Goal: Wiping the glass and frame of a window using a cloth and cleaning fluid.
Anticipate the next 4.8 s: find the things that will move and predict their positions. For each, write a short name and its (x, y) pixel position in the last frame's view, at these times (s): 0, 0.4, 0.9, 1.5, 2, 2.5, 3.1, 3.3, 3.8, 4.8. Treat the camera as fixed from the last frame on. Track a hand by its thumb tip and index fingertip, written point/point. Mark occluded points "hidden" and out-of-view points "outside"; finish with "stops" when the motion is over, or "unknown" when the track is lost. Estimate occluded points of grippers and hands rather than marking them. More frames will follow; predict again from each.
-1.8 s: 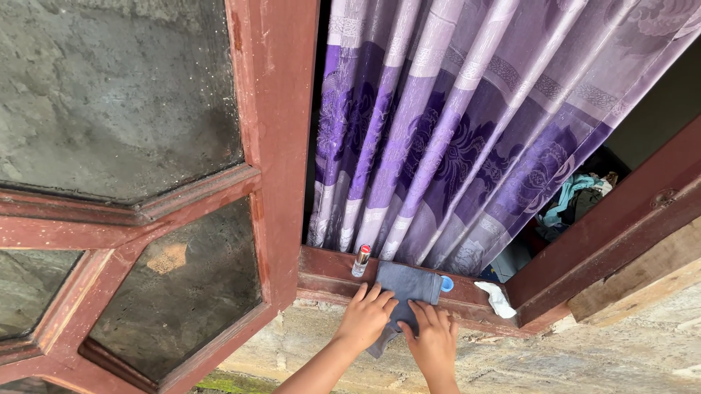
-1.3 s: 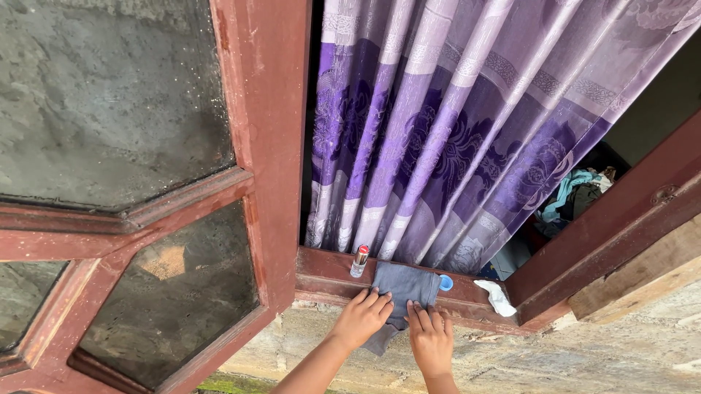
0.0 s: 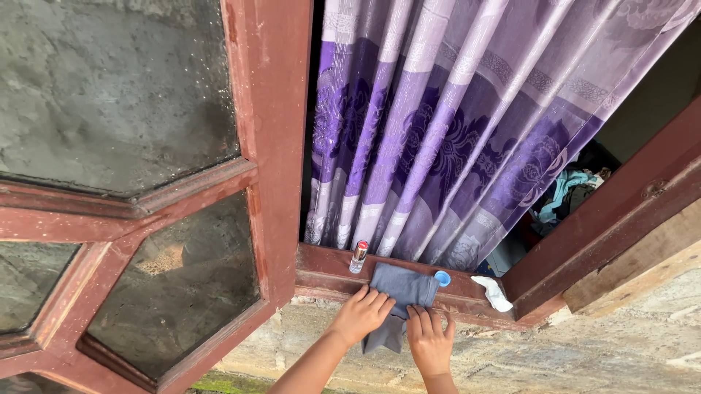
blue-gray cloth: (399, 300) (399, 315) (398, 321) (408, 291) (415, 285) (415, 273) (411, 273) (408, 280) (400, 292) (402, 300)
left hand: (381, 310)/(391, 298) (396, 304)/(399, 295) (393, 301)/(392, 303) (400, 266)/(400, 263) (400, 277)/(406, 260) (394, 276)/(403, 256) (394, 273)/(394, 266) (391, 286)/(390, 283) (374, 322)/(371, 321) (391, 278)/(391, 275)
right hand: (410, 317)/(412, 306) (427, 304)/(427, 293) (422, 322)/(425, 297) (434, 271)/(439, 262) (427, 275)/(431, 255) (415, 273)/(422, 253) (409, 280)/(417, 260) (414, 293)/(418, 274) (416, 327)/(408, 307) (425, 302)/(425, 281)

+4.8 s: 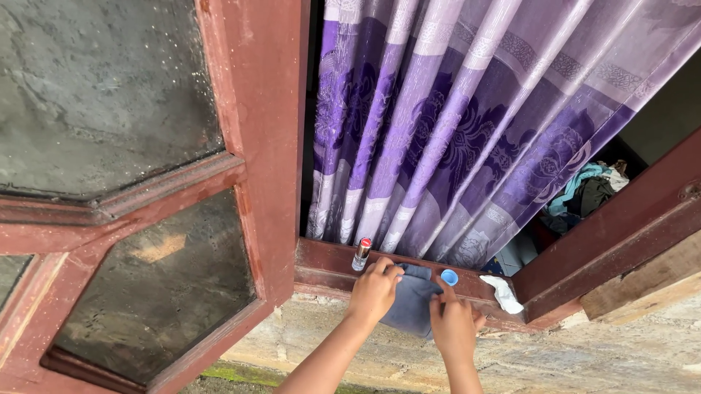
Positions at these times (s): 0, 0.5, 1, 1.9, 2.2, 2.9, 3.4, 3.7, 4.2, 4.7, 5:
blue-gray cloth: (411, 300) (411, 298) (412, 286) (404, 297) (407, 304) (434, 282) (409, 294) (415, 291) (414, 291) (400, 282) (398, 283)
left hand: (399, 277)/(399, 273) (396, 266)/(401, 256) (405, 287)/(403, 263) (397, 303)/(385, 269) (394, 313)/(391, 268) (408, 275)/(422, 266) (391, 311)/(402, 302) (408, 303)/(406, 283) (410, 283)/(399, 262) (413, 293)/(421, 271) (410, 290)/(415, 266)
right hand: (435, 302)/(435, 280) (434, 274)/(438, 272) (422, 288)/(428, 266) (411, 288)/(414, 267) (419, 298)/(421, 280) (442, 294)/(441, 280) (430, 324)/(428, 311) (426, 307)/(436, 305) (427, 292)/(446, 286) (426, 292)/(439, 281) (420, 298)/(423, 279)

